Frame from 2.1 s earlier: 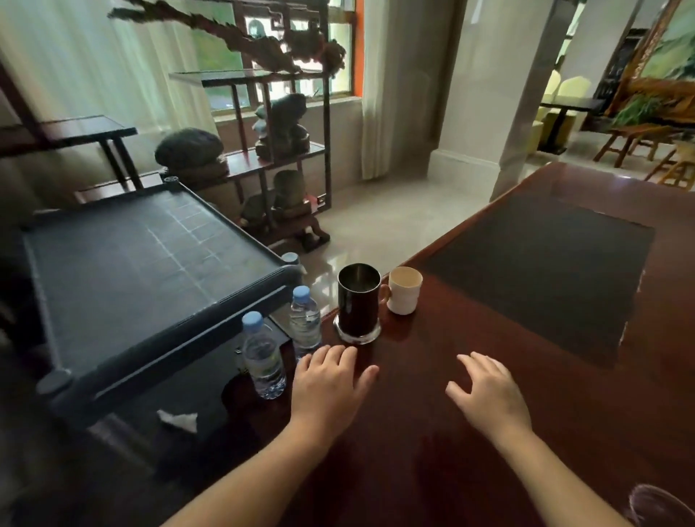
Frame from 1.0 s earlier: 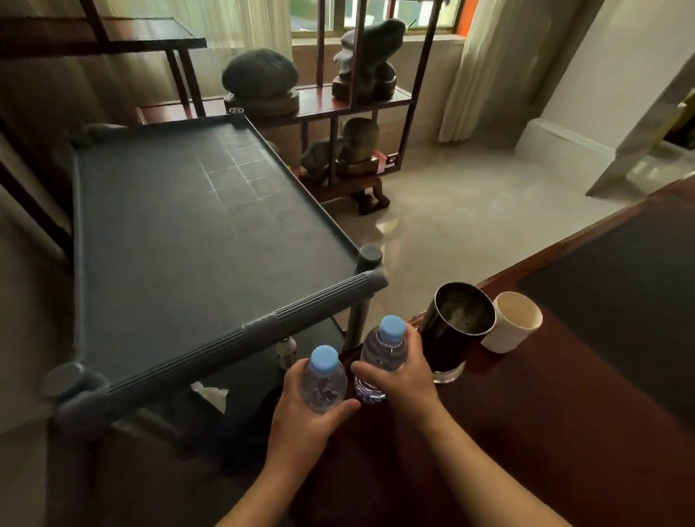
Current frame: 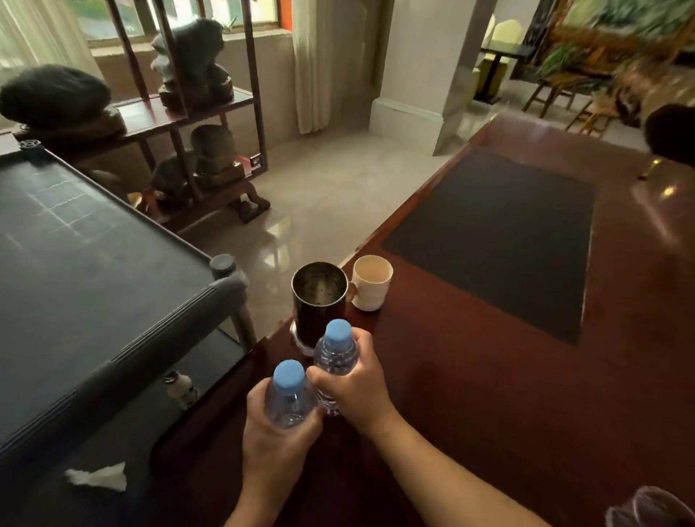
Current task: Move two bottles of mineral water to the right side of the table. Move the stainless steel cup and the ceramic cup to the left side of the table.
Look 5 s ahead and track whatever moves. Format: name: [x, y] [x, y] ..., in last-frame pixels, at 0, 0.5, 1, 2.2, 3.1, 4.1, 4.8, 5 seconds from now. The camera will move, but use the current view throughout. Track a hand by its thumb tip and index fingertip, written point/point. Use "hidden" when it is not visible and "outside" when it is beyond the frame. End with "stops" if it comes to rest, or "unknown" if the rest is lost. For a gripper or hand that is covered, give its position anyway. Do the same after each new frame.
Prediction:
water bottle with blue cap: [290, 399] [467, 361] [618, 363] [655, 416] [649, 425] stops
water bottle with blue cap: [336, 359] [530, 344] outside outside outside stops
left hand: [326, 418]/[291, 382] [504, 393]/[469, 349] [659, 394]/[622, 349] outside/[662, 398] [657, 415]/[598, 362] [327, 316]/[285, 283] [336, 324]/[303, 279] [341, 319]/[310, 274]
right hand: [309, 373]/[338, 340] [501, 351]/[524, 329] [661, 375]/outside outside outside [409, 331]/[432, 299] [353, 303]/[388, 270] [351, 293]/[379, 265]

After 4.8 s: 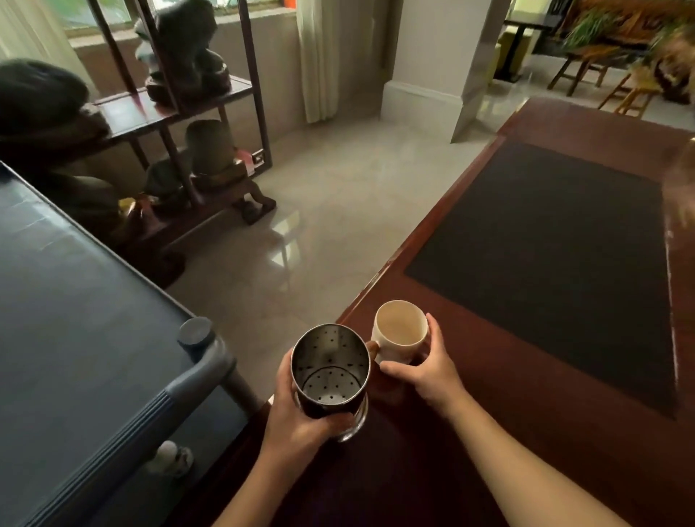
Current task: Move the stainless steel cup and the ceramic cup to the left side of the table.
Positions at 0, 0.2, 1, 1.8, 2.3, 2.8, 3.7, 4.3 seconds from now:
stainless steel cup: [331, 382] [335, 379] [384, 382] [573, 439] [569, 430] [568, 438] [576, 453] [578, 466]
cream ceramic mug: [399, 331] [398, 332] [492, 373] outside outside outside outside outside
left hand: [357, 422]/[309, 346] [364, 418]/[318, 346] [419, 429]/[376, 349] [631, 510]/[580, 392] [615, 491]/[580, 393] [623, 503]/[560, 393] [615, 515]/[556, 411] outside
right hand: [378, 373]/[421, 316] [375, 359]/[410, 312] [470, 393]/[516, 357] outside [665, 523]/outside outside outside outside

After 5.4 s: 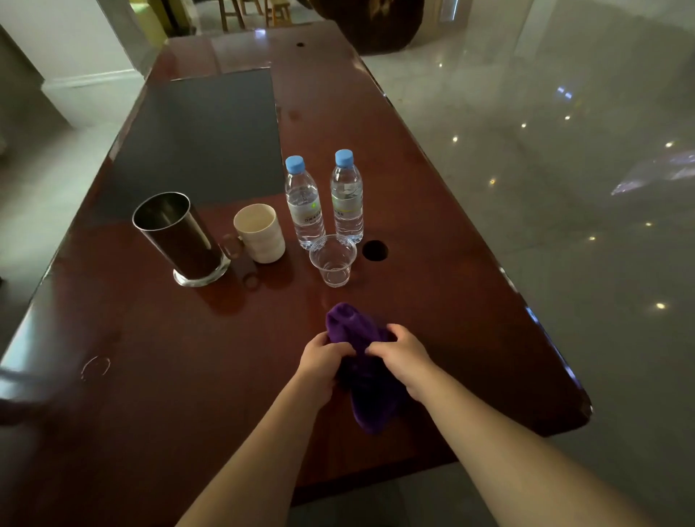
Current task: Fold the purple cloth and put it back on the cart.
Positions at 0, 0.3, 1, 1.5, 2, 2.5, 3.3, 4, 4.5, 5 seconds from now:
purple cloth: [366, 364] [362, 360] [350, 351] [359, 350] [353, 347] [364, 362] [361, 343] [88, 412] outside outside
left hand: [354, 355]/[353, 338] [344, 349]/[354, 327] [317, 339]/[334, 337] [286, 325]/[334, 331] [324, 350]/[324, 327] [304, 303]/[330, 302] [323, 341]/[330, 326] outside unknown
right hand: [365, 347]/[379, 328] [366, 330]/[356, 331] [369, 317]/[360, 329] [368, 281]/[344, 292] [342, 346]/[344, 341] [357, 318]/[334, 305] [384, 309]/[368, 305] outside outside unknown

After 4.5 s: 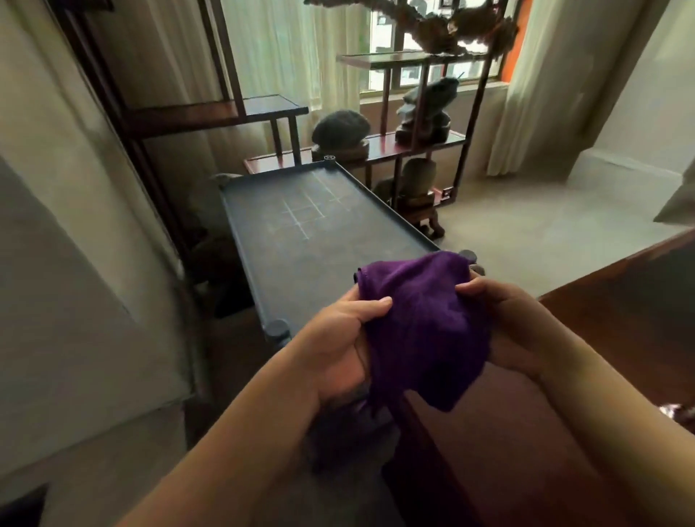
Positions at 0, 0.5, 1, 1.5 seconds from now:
purple cloth: [424, 326] [351, 299] [352, 331] [349, 339]
left hand: [399, 308]/[412, 279] [332, 300]/[330, 268] [328, 335]/[317, 309] [318, 335]/[297, 310]
right hand: [455, 294]/[432, 274] [366, 267]/[348, 249] [358, 305]/[355, 306] [366, 295]/[369, 291]

